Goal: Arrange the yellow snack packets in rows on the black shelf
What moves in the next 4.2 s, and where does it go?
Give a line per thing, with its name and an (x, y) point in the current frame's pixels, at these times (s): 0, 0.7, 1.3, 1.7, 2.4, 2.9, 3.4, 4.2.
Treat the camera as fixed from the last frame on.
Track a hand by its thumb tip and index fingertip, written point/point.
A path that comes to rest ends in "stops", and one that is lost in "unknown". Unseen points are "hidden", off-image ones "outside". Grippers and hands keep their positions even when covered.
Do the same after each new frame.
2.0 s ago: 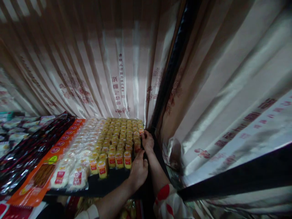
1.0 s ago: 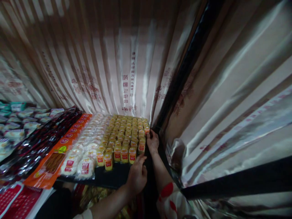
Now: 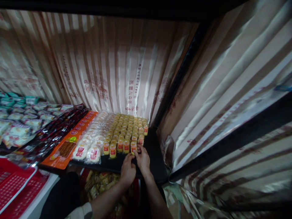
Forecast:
yellow snack packet with red label: (134, 152) (152, 138) (147, 132) stops
left hand: (131, 166)/(136, 158) (152, 151)/(151, 146) (147, 149)/(148, 146) (145, 151)/(148, 148) (144, 152)/(147, 148) stops
right hand: (136, 150)/(136, 146) (153, 140)/(153, 137) (148, 133)/(149, 131) (147, 133)/(147, 131) (150, 136)/(150, 134) (143, 139)/(143, 136) (143, 140)/(143, 135) (142, 133)/(141, 128)

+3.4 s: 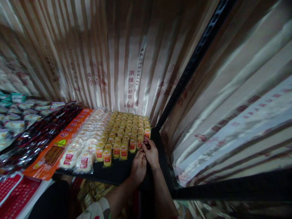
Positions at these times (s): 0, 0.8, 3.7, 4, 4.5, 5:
yellow snack packet with red label: hidden hidden (100, 192) (102, 201) (121, 189) (146, 157)
left hand: (144, 157)/(149, 154) (143, 156)/(148, 151) (95, 203)/(99, 187) (96, 218)/(101, 198) (114, 204)/(116, 194) (141, 170)/(143, 162)
right hand: (143, 143)/(144, 137) (142, 135)/(141, 128) (102, 194)/(106, 185) (103, 208)/(107, 191) (121, 202)/(125, 189) (149, 164)/(149, 155)

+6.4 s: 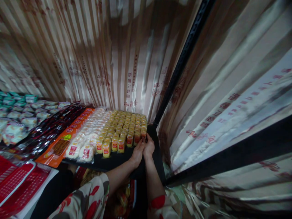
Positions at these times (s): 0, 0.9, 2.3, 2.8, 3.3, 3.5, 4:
yellow snack packet with red label: hidden hidden hidden hidden hidden (103, 187) (114, 184)
left hand: (143, 143)/(144, 138) (138, 157)/(141, 154) unknown
right hand: (144, 137)/(145, 133) (143, 147)/(144, 141) (112, 182)/(113, 182) (109, 189)/(109, 190) unknown

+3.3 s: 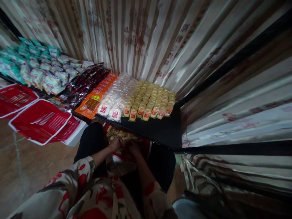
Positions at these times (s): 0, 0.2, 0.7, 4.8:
yellow snack packet with red label: hidden (127, 142) (142, 141) (169, 113)
left hand: (121, 145)/(122, 145) (122, 142)/(125, 141) (139, 137)/(142, 136) (116, 134)/(116, 131)

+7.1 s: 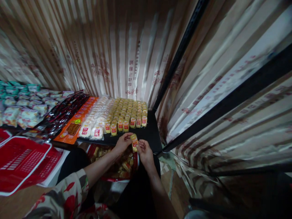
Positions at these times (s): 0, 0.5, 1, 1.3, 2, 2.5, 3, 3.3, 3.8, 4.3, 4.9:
yellow snack packet with red label: (135, 143) (144, 127) (145, 123) stops
yellow snack packet with red label: hidden hidden hidden hidden hidden hidden hidden hidden (113, 160) (120, 156) (126, 151)
left hand: (133, 141)/(133, 135) (141, 136)/(142, 130) (143, 136)/(146, 128) (143, 136)/(146, 129) (119, 159)/(124, 159) (97, 167)/(98, 163) (100, 166)/(100, 162) (106, 163)/(107, 164) (107, 158)/(112, 152) (116, 151)/(120, 146) (124, 142)/(124, 145)
right hand: (137, 145)/(138, 142) (146, 130)/(147, 127) (146, 127)/(147, 124) (146, 127)/(148, 123) (130, 145)/(130, 141) (109, 173)/(106, 176) (107, 169)/(105, 166) unknown

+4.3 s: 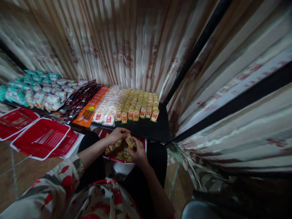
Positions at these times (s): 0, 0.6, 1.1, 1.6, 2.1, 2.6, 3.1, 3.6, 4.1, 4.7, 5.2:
yellow snack packet with red label: (130, 141) (137, 137) (142, 135) (150, 122) (149, 115) (150, 113) stops
left hand: (127, 136)/(131, 133) (135, 129)/(135, 132) (140, 133)/(137, 132) (144, 130)/(143, 127) (146, 128)/(150, 122) (146, 126)/(149, 120) (148, 126)/(149, 119) (150, 125)/(149, 118) (150, 125)/(150, 117) (149, 125)/(151, 118) (149, 126)/(152, 121)
right hand: (129, 149)/(131, 137) (140, 141)/(139, 137) (148, 136)/(149, 134) (150, 125)/(151, 123) (151, 119)/(153, 115) (156, 119)/(157, 116) (157, 119)/(155, 115) (156, 119)/(155, 115) (157, 120)/(155, 115) stops

